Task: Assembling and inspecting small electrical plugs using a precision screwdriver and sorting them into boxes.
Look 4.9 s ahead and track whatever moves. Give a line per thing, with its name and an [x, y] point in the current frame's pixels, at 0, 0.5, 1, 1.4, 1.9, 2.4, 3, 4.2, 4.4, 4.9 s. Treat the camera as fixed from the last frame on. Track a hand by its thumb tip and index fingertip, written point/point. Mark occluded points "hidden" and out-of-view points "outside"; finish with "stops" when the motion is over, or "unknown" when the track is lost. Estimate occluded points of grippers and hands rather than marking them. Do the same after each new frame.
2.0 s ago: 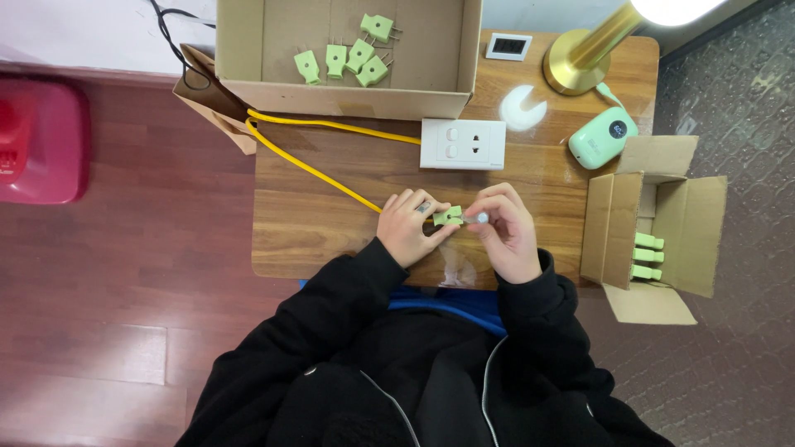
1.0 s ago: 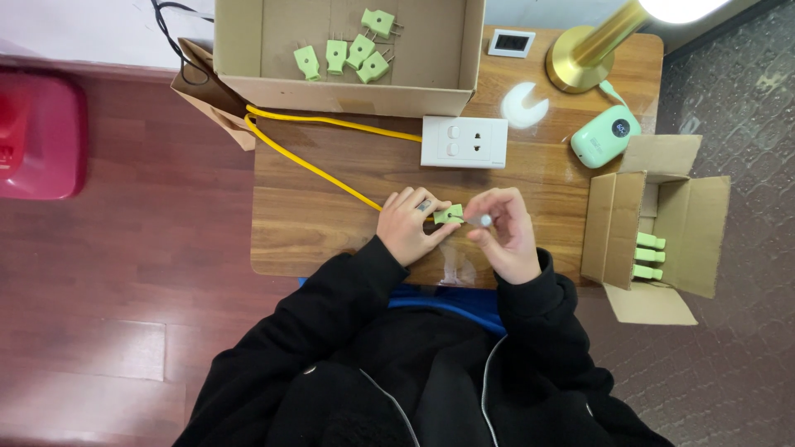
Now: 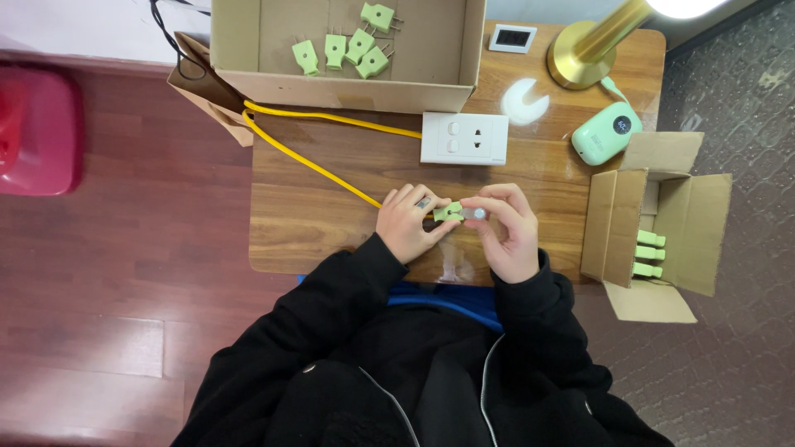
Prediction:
clear-handled screwdriver: [470, 214] [478, 216] [551, 189] [541, 182] stops
green plug cover: [448, 212] [450, 212] [449, 211] [450, 212] [456, 204] [451, 220] [451, 219] [481, 190] [487, 187] [490, 187]
left hand: [456, 222]/[446, 206] [456, 222]/[446, 205] [456, 222]/[446, 205] [454, 224]/[448, 205] [454, 216]/[452, 196] [448, 232]/[450, 209] [433, 220]/[429, 215] stops
right hand: [466, 216]/[464, 199] [480, 217]/[482, 199] [556, 209]/[564, 208] [538, 208]/[546, 197] [489, 212]/[486, 200] [457, 229]/[458, 208] [457, 229]/[457, 207] [490, 194]/[486, 187] [490, 199]/[489, 189] [477, 209]/[472, 206]

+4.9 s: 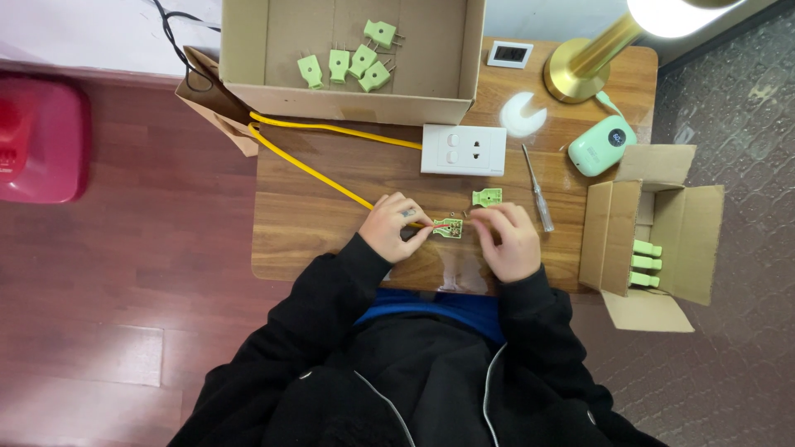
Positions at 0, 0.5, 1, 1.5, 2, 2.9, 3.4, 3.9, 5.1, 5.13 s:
metal plug prong: [465, 224] [464, 224] [485, 213] [476, 211] stops
left hand: [430, 230]/[427, 227] [431, 229]/[428, 227] [430, 231]/[427, 228] [430, 230]/[427, 227] [430, 230]/[427, 227] [415, 230]/[424, 230] [427, 195]/[430, 193] [441, 189]/[447, 187] [446, 237]/[444, 216] [446, 237]/[444, 216]
right hand: [475, 219]/[470, 216] [469, 223]/[469, 225] [490, 215]/[489, 217] [468, 232]/[468, 231] [470, 231]/[470, 230] [460, 234]/[462, 220] [460, 235]/[462, 220] [459, 236]/[462, 220] [464, 232]/[466, 231] [464, 232]/[466, 230]

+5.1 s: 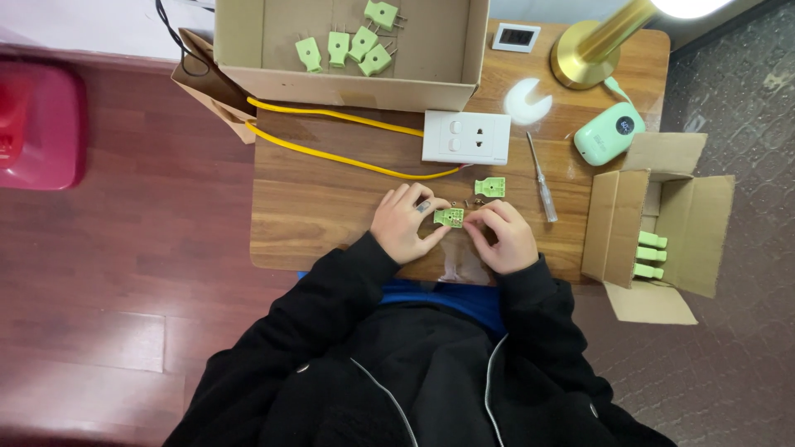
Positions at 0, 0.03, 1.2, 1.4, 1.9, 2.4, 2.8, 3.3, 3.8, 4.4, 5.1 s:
metal plug prong: [478, 201] [478, 201] [470, 210] stops
right hand: [466, 222]/[468, 221] [466, 222]/[468, 221] [472, 210]/[473, 211] [468, 210]/[471, 211] [466, 212]/[467, 211] [476, 214]/[476, 214] [477, 211]/[478, 211] [474, 209]/[475, 210] [469, 209]/[469, 204] [496, 191]/[492, 179] [494, 201]/[505, 181]

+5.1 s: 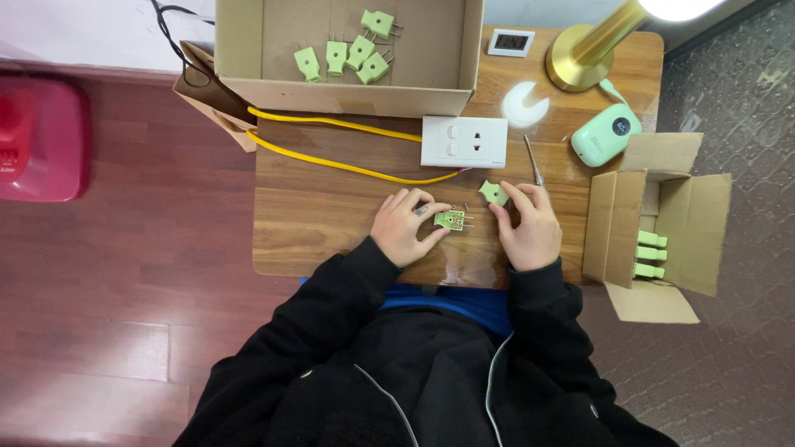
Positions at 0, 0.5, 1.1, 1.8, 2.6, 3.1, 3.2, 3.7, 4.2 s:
green plug cover: [493, 192] [466, 214] [450, 219] [455, 222] [452, 224] [456, 223] [457, 225] [454, 223] [453, 218]
left hand: [447, 231]/[446, 208] [444, 231]/[448, 203] [444, 232]/[447, 205] [443, 230]/[447, 223] [454, 205]/[444, 208] [453, 217]/[445, 209] [452, 226]/[447, 219] [448, 236]/[447, 224] [437, 228]/[449, 216]
right hand: [493, 204]/[504, 184] [465, 225]/[469, 204] [456, 229]/[455, 211] [459, 233]/[459, 224] [462, 232]/[463, 216] [461, 232]/[464, 215] [461, 231]/[463, 215] [461, 231]/[463, 214] [481, 216]/[475, 206]

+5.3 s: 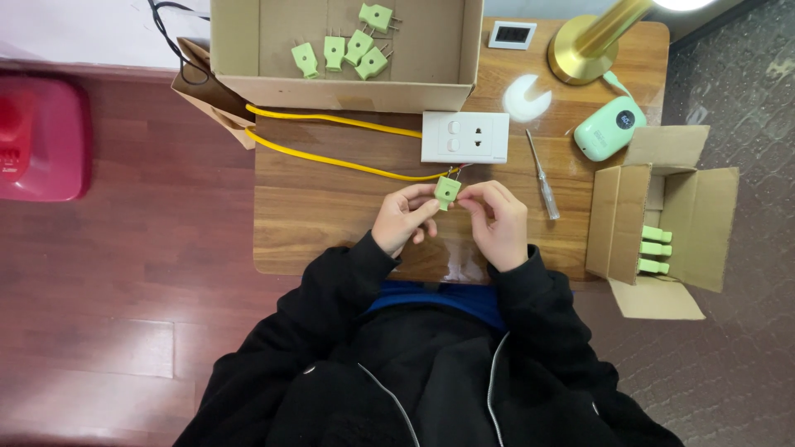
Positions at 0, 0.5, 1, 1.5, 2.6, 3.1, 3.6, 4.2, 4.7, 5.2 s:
clear-handled screwdriver: [542, 175] [542, 175] [542, 176] [552, 179] [483, 215] [481, 212] [480, 214] stops
right hand: [458, 195]/[458, 199] [452, 192]/[451, 195] [537, 194]/[546, 185] [555, 191]/[564, 195] [496, 223]/[495, 211] [498, 222]/[496, 206] [489, 229]/[488, 207] [482, 233]/[483, 220] [489, 224]/[486, 208] [481, 222]/[484, 223]

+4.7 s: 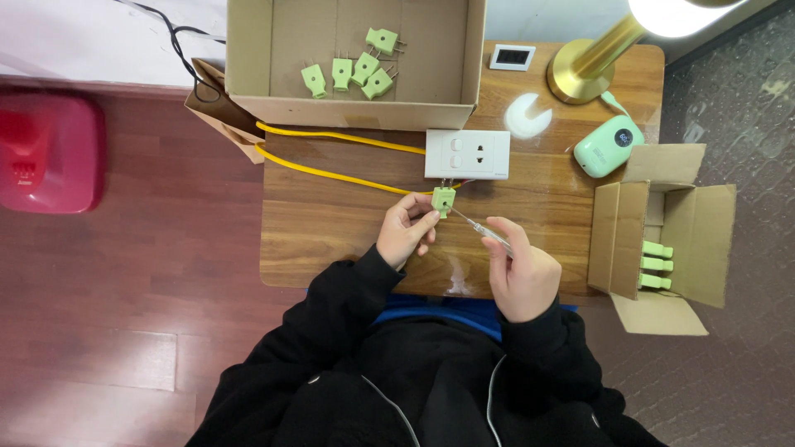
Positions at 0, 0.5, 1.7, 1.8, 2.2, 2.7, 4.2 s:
clear-handled screwdriver: [481, 228] [480, 231] [481, 229] [482, 228] [484, 228] [481, 227] [530, 201]
right hand: [492, 238]/[488, 222] [484, 236]/[487, 237] [488, 233]/[500, 247] [484, 233]/[497, 237] [495, 238]/[495, 236] [494, 233]/[500, 243] [532, 217]/[543, 212]

